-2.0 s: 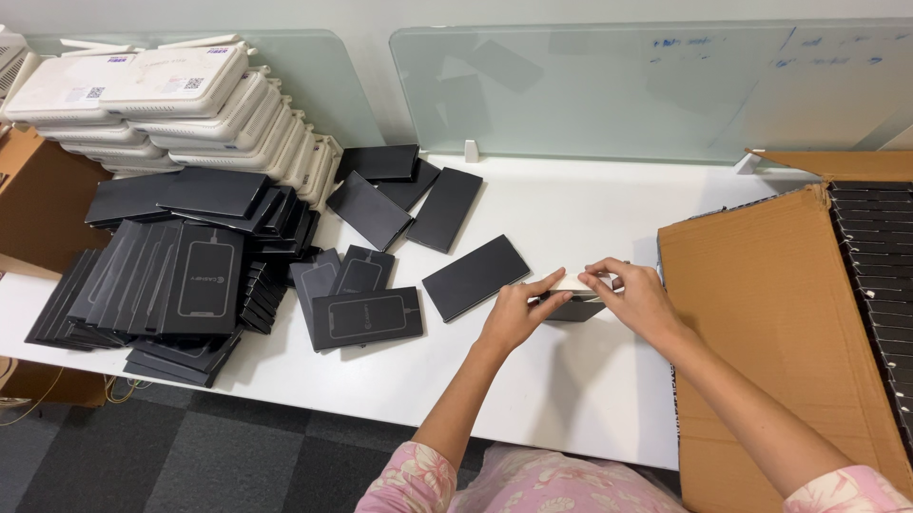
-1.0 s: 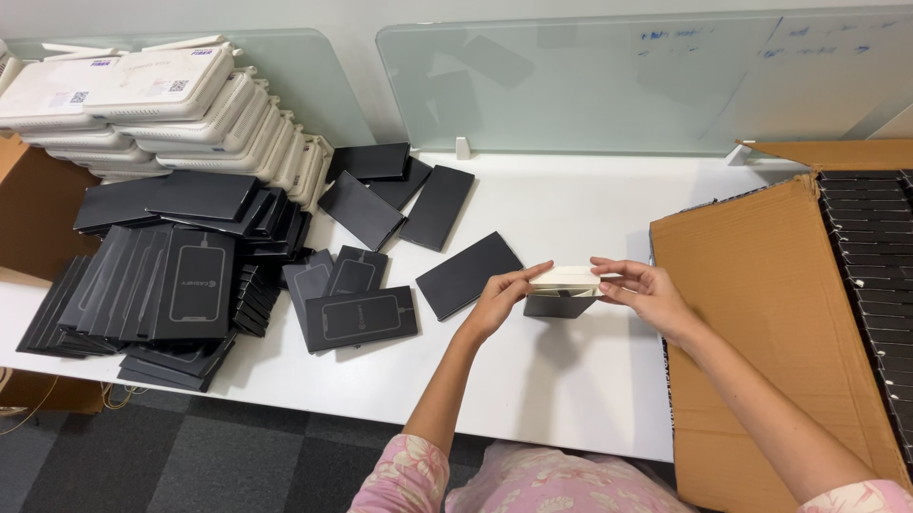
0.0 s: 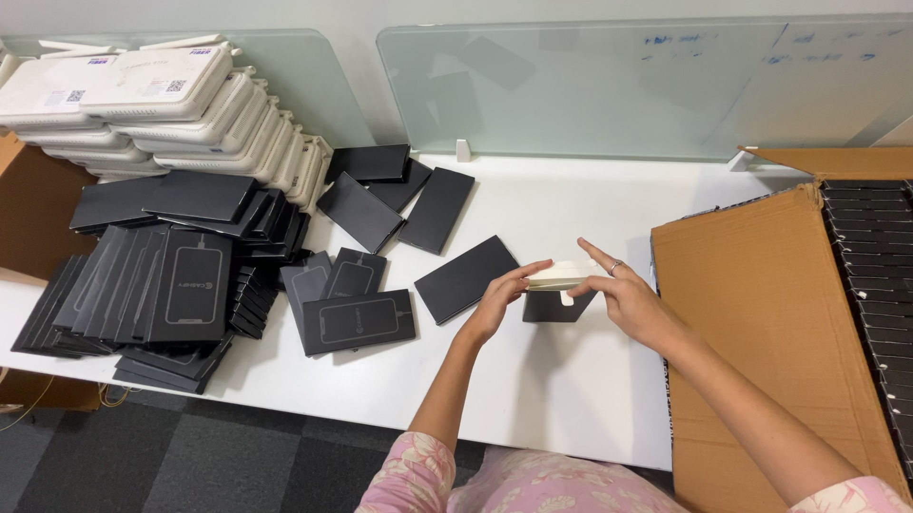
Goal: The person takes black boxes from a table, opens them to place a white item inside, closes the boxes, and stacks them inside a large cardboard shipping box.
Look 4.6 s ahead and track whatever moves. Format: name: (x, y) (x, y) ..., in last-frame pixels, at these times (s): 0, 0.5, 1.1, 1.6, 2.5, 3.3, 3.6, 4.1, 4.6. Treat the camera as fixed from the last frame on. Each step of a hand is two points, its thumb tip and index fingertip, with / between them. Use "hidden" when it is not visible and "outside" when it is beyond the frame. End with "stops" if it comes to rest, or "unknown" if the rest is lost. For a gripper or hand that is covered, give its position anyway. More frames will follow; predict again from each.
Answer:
left hand: (524, 282)/(549, 263) (522, 276)/(548, 263) (534, 285)/(549, 264) (538, 283)/(549, 262) (542, 284)/(548, 260) (544, 276)/(546, 269) (545, 280)/(547, 272) (544, 286)/(545, 278) (545, 298)/(545, 282)
right hand: (614, 295)/(575, 297) (615, 302)/(583, 312) (609, 293)/(561, 282) (611, 296)/(564, 291) (604, 273)/(588, 256) (594, 286)/(584, 269) (591, 283)/(581, 271) (593, 287)/(580, 280) (597, 289)/(582, 283)

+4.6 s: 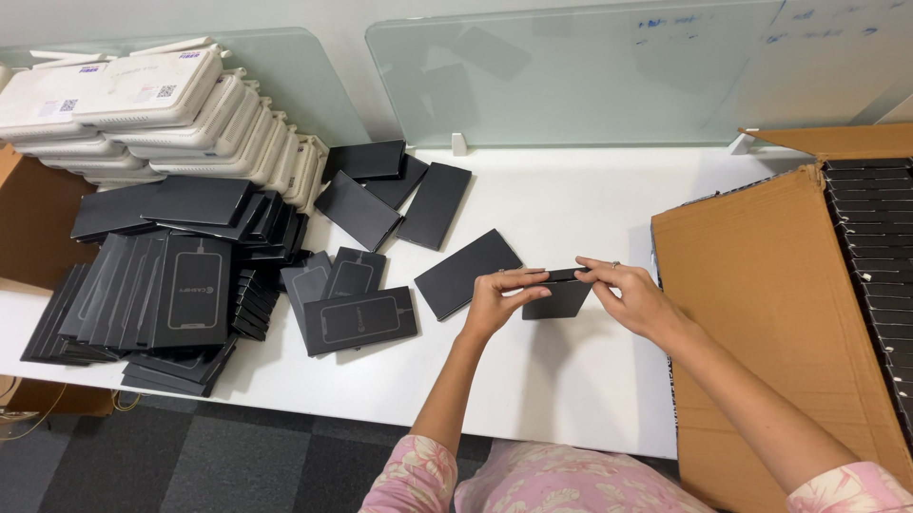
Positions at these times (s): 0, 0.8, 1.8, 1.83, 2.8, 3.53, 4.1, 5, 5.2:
black box with white flap: (556, 295) (778, 239) outside outside outside outside outside outside outside
left hand: (544, 292)/(543, 276) (733, 279)/(738, 268) (882, 289)/(840, 242) (883, 289)/(839, 242) unknown
right hand: (596, 281)/(581, 275) (684, 282)/(799, 237) outside outside outside (908, 356)/outside (893, 359)/outside (869, 348)/(846, 336) (865, 353)/(837, 346)

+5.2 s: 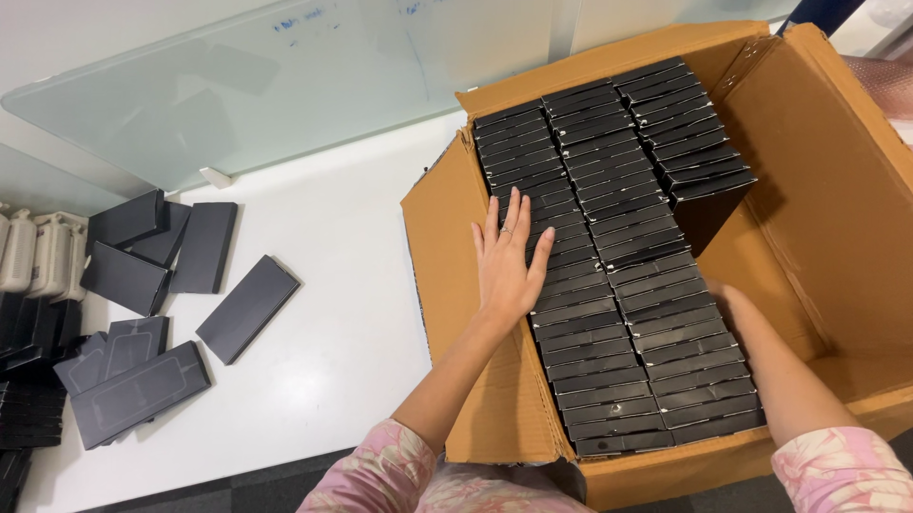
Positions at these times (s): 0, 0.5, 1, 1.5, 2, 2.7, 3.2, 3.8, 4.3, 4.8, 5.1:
left hand: (551, 233)/(525, 197) (551, 233)/(525, 197) (546, 232)/(525, 201) (543, 230)/(525, 198) (544, 231)/(526, 199) (545, 233)/(526, 201) (527, 226)/(510, 194) (517, 222)/(506, 190) (513, 223)/(504, 195) (478, 245)/(468, 213) (360, 269)/(345, 246)
right hand: (647, 276)/(635, 274) (651, 283)/(638, 276) (658, 269)/(656, 280) (706, 272)/(725, 217) (691, 257)/(708, 198) (698, 271)/(705, 230) (694, 267)/(696, 243) (694, 272)/(695, 239) (688, 256)/(714, 213) (774, 236)/(875, 190) (651, 214)/(707, 160)

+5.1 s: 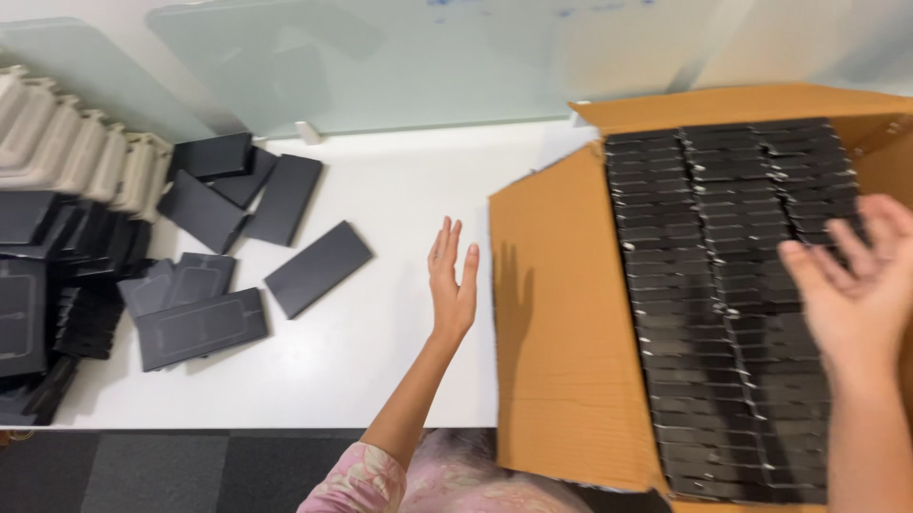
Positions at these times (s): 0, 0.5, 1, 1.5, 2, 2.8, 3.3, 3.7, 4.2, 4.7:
plain black box: (318, 268) (318, 268) (334, 263) (414, 239) (427, 237) stops
black box with phone outline: (201, 328) (201, 328) (260, 321) (339, 295) (358, 300) (361, 315) stops
black box with phone outline: (201, 281) (201, 281) (201, 281) (331, 248) (358, 264) stops
black box with phone outline: (148, 291) (148, 291) (191, 287) (298, 253) (312, 281) stops
plain black box: (203, 212) (203, 212) (203, 212) (203, 212) (203, 212) (241, 198) (245, 213) (245, 218) (245, 218) (282, 235)
black box with white flap: (211, 155) (211, 155) (211, 155) (211, 155) (211, 155) (266, 158) (289, 173) (293, 175) (306, 184) (310, 182)
plain black box: (247, 177) (247, 177) (247, 177) (247, 177) (247, 177) (295, 153) (274, 157) (274, 157) (289, 160) (293, 158)
left hand: (475, 248)/(458, 221) (290, 287)/(237, 277) (243, 313)/(194, 303) (311, 255)/(275, 237) (310, 175)/(261, 142) (309, 191)/(310, 150) (322, 227)/(324, 207) (303, 175)/(256, 159) (295, 188)/(260, 184) (292, 183)/(278, 184)
right hand: (790, 257)/(871, 217) (415, 276)/(423, 218) (327, 315)/(316, 267) (371, 306)/(370, 245) (374, 309)/(388, 250) stops

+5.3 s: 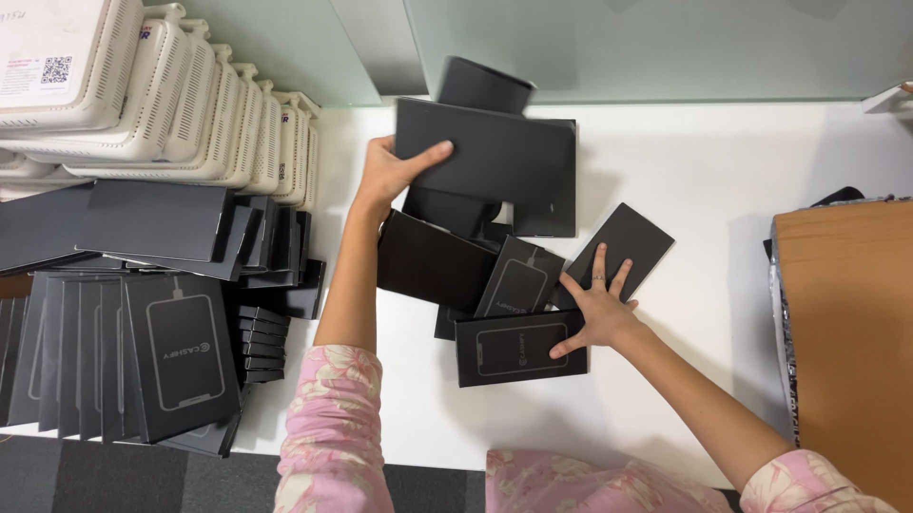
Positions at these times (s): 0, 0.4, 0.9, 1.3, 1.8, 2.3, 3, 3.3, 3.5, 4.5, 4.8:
plain black box: (434, 262) (398, 287) stops
black box with white flap: (485, 154) (526, 229) (537, 239) (551, 241) (624, 251) (748, 357) (758, 429) (758, 430) (763, 433) (775, 435) (771, 432)
plain black box: (474, 121) (509, 212) (501, 220) stops
left hand: (448, 150)/(437, 148) (517, 198)/(493, 187) (530, 204)/(511, 179) (545, 188)/(536, 169) (573, 234)/(567, 207) (643, 321)/(614, 275) (772, 453)/(775, 429) (770, 454)/(771, 431) (772, 456)/(773, 436) (780, 456)/(788, 415) (769, 443)/(759, 389)
right hand: (554, 362)/(559, 273) (566, 340)/(589, 252) (590, 284)/(596, 277) (592, 298)/(594, 284) (665, 309)/(662, 301) (830, 368)/(821, 337) (785, 443)/(775, 409) (788, 435)/(768, 404) (794, 434)/(769, 406) (817, 416)/(814, 393) (819, 440)/(812, 407)

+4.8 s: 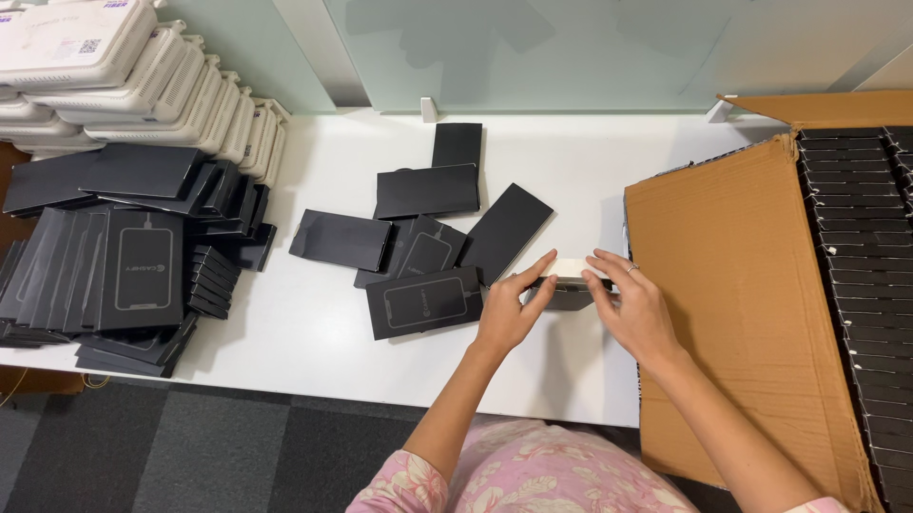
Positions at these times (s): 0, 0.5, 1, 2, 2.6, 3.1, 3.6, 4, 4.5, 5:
left hand: (556, 280)/(555, 248) (537, 272)/(552, 260) (534, 274)/(550, 258) (531, 269)/(550, 256) (530, 269)/(549, 256) (530, 268)/(549, 254) (530, 266)/(549, 252) (531, 267)/(549, 253) (555, 275)/(549, 243) (562, 275)/(548, 248)
right hand: (587, 275)/(588, 258) (613, 274)/(590, 260) (615, 282)/(600, 276) (619, 284)/(586, 284) (625, 297)/(585, 297) (618, 291)/(584, 288) (608, 282)/(592, 275) (614, 290)/(586, 281) (601, 293)/(590, 283) (578, 301)/(577, 282)

